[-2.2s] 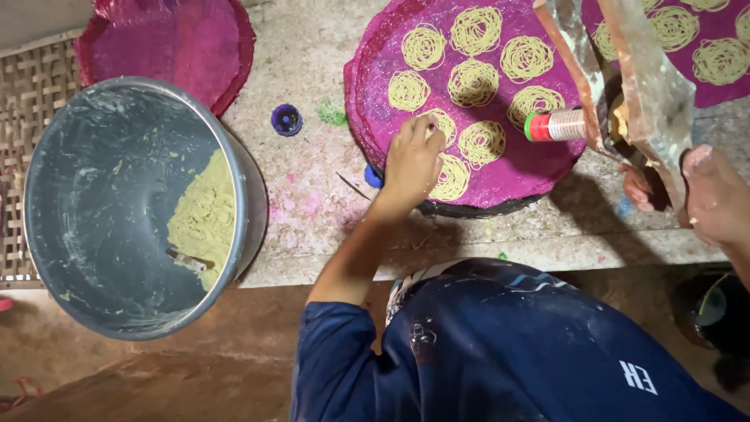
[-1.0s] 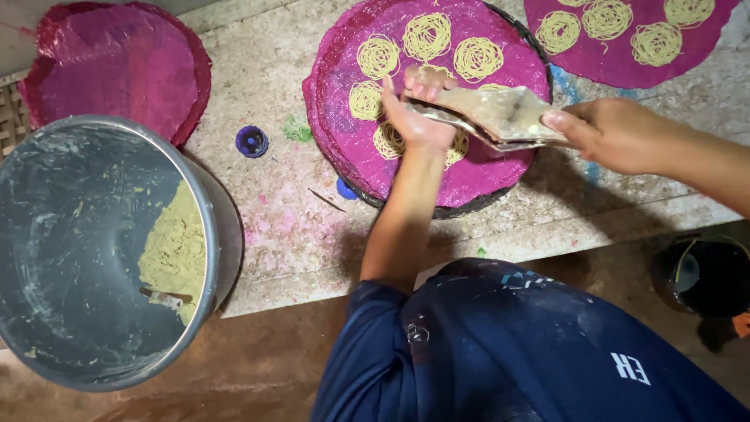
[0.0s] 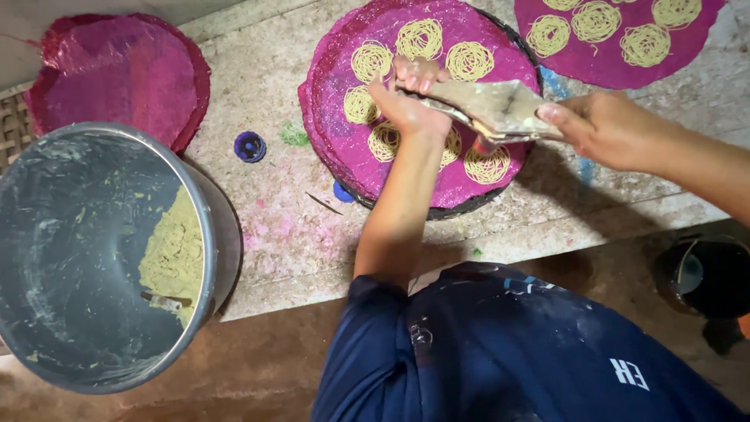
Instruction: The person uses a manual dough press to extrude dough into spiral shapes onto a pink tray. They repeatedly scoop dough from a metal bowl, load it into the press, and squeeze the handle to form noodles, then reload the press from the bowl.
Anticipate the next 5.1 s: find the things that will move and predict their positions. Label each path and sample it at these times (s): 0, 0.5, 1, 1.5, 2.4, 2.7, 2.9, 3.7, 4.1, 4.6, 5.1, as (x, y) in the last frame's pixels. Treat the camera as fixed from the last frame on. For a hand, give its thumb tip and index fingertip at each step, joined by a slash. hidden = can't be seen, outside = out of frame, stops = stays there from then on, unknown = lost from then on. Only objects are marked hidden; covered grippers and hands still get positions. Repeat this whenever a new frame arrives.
wooden dough press: (495, 114) (518, 101) (547, 78) (617, 197) (545, 183) (545, 183) (545, 183) (545, 183) (565, 182) (493, 206) (296, 331)
pink mesh sheet with dough spirals: (422, 105) (422, 105) (422, 105) (422, 105) (424, 109) (430, 108) (438, 110) (682, 67) (685, 55) (685, 55) hidden
left hand: (380, 69)/(403, 83) (413, 64)/(441, 65) (459, 124)/(466, 109) (326, 150)/(319, 130) (339, 142)/(334, 119) (341, 134)/(333, 106) (350, 117)/(340, 85) outside (432, 91)/(438, 71) (481, 261)/(496, 204) (232, 393)/(247, 340)
right hand: (549, 110)/(567, 139) (579, 107)/(607, 139) (603, 99)/(599, 131) (633, 234)/(654, 240) (505, 69)/(514, 53) (505, 63)/(511, 53) (529, 59)/(535, 50) outside (607, 224)/(626, 201) (553, 276)/(552, 244) (261, 396)/(284, 359)

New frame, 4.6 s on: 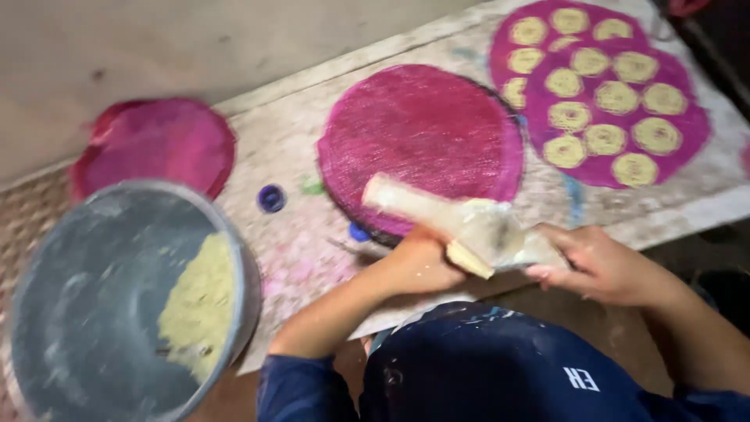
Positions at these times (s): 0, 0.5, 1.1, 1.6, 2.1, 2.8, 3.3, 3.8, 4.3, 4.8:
wooden dough press: (483, 234) (309, 367) (244, 279) (195, 264) (179, 266) (138, 273) (157, 253) (174, 253) (156, 256) (159, 237)
flat wooden spatula: (187, 351) (187, 351) (187, 351) (193, 317) (200, 271) (203, 307) (159, 317) (135, 277) (101, 301) (172, 284)
left hand: (474, 267)/(479, 214) (249, 412)/(265, 357) (206, 340)/(217, 327) (175, 311)/(175, 307) (154, 337)/(158, 319) (131, 307)/(60, 292) (129, 287)/(47, 273) (155, 288)/(73, 265) (145, 286)/(100, 266) (134, 272)/(62, 255)
right hand: (540, 276)/(535, 251) (282, 393)/(301, 366) (206, 249)/(177, 236) (238, 336)/(235, 324) (266, 262)/(252, 248) (250, 290)/(232, 276) (206, 307)/(189, 289) (185, 254)/(190, 249) (190, 276)/(166, 259) (224, 279)/(218, 261)

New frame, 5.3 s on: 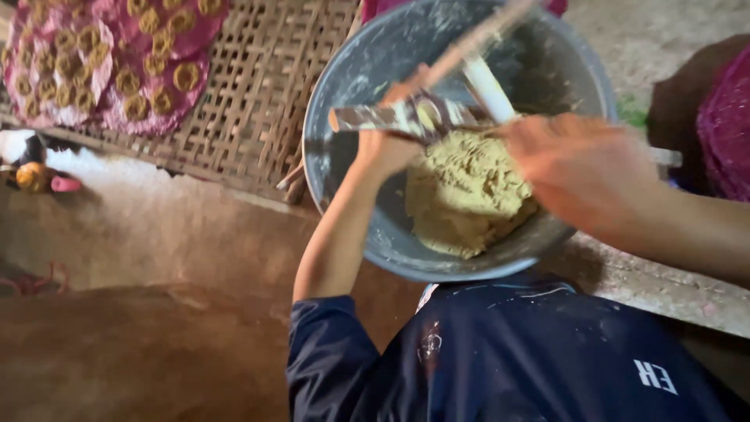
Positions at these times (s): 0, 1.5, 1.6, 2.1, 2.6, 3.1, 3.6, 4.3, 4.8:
wooden dough press: (428, 105) (387, 82) (387, 81) (387, 82) (392, 73) (450, 106) (452, 115) (451, 112) (405, 89)
flat wooden spatula: (516, 129) hidden hidden hidden (476, 201) (519, 92) (529, 120) (531, 123) (518, 115)
left hand: (430, 119)/(416, 65) (393, 88)/(367, 49) (396, 88)/(368, 50) (397, 96)/(369, 51) (404, 96)/(375, 50) (459, 138)/(455, 103) (466, 138)/(450, 92) (461, 142)/(456, 79) (425, 116)/(404, 65)
right hand: (521, 153)/(516, 134) (480, 240)/(481, 241) (498, 244)/(490, 245) (460, 237)/(463, 235) (514, 214)/(490, 197) (577, 104)/(564, 101) (501, 141)/(492, 126) (607, 147)/(589, 120) (550, 143)/(531, 114)

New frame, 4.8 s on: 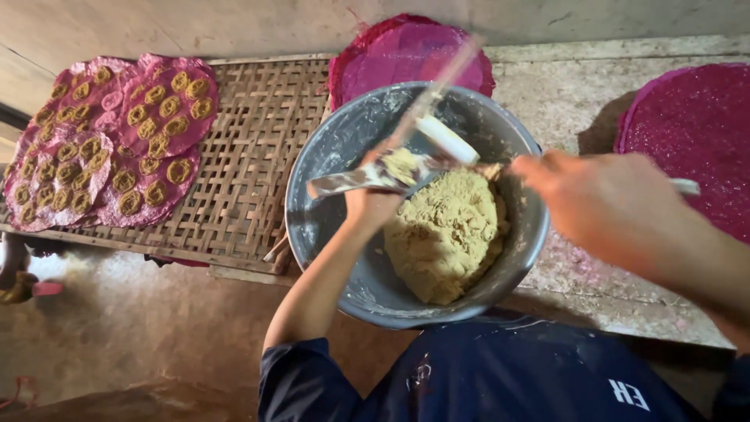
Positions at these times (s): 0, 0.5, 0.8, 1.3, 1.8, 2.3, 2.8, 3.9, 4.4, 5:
wooden dough press: (402, 158) (417, 133) (387, 103) outside outside outside outside outside outside outside
flat wooden spatula: (498, 170) (478, 160) (465, 210) (451, 227) stops
left hand: (421, 178)/(399, 140) (420, 155)/(402, 107) (380, 115)/(371, 99) (661, 258)/(666, 247) outside outside (719, 155)/outside (670, 125)/(693, 120) (675, 122)/(691, 119) (662, 126)/(700, 130)
right hand: (529, 189)/(509, 168) (494, 198)/(485, 173) (483, 229)/(472, 214) outside outside outside outside outside outside outside

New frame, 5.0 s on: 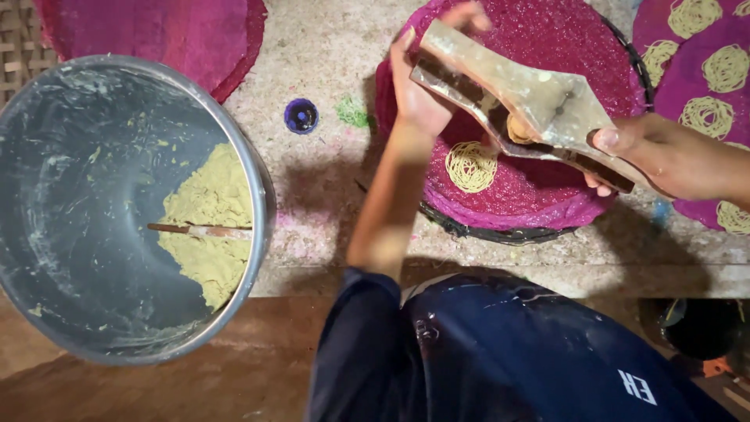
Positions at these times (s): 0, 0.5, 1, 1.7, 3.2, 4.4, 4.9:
wooden dough press: (533, 114) (531, 82) (462, 100) (437, 89) (460, 59) outside outside
left hand: (416, 40)/(458, 42) (429, 156)/(427, 111) (323, 45)/(358, 43) (301, 44)/(331, 43) (317, 15)/outside outside outside
right hand: (595, 134)/(587, 175) (590, 107)/(574, 147) (519, 108)/(531, 151) (487, 97)/(514, 133) (524, 49)/(523, 101) outside/(492, 25) outside/(513, 13)

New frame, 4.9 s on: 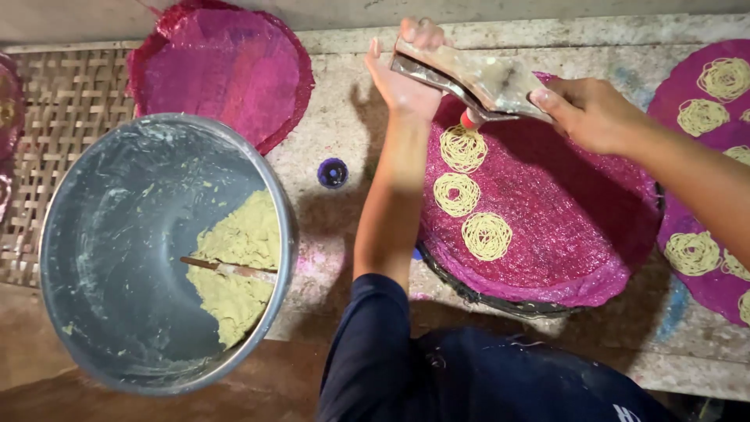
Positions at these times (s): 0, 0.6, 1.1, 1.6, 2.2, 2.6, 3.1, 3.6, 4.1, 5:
wooden dough press: (483, 90) (530, 63) (445, 327) (229, 419) (133, 288) (100, 294) (109, 252) (126, 253) (113, 251) (144, 288)
flat wooden spatula: (229, 267) (229, 267) (229, 267) (229, 267) (229, 267) (229, 267) (221, 290) (241, 330) (281, 354) (152, 313)
left hand: (376, 47)/(410, 44) (422, 124)/(421, 95) (421, 233)/(412, 193) (144, 325)/(152, 303) (148, 332)/(153, 303) (121, 321)/(122, 298) (139, 275)/(136, 261) (155, 263)/(149, 246) (140, 261)/(112, 234) (164, 297)/(116, 260)
right hand: (537, 94)/(554, 118) (577, 88)/(584, 114) (554, 411)/(567, 291) outside (268, 249)/(279, 205) (307, 274)/(318, 245) (248, 305)/(240, 288) (260, 345)/(262, 337) (304, 352)/(308, 340) (190, 351)/(174, 321)

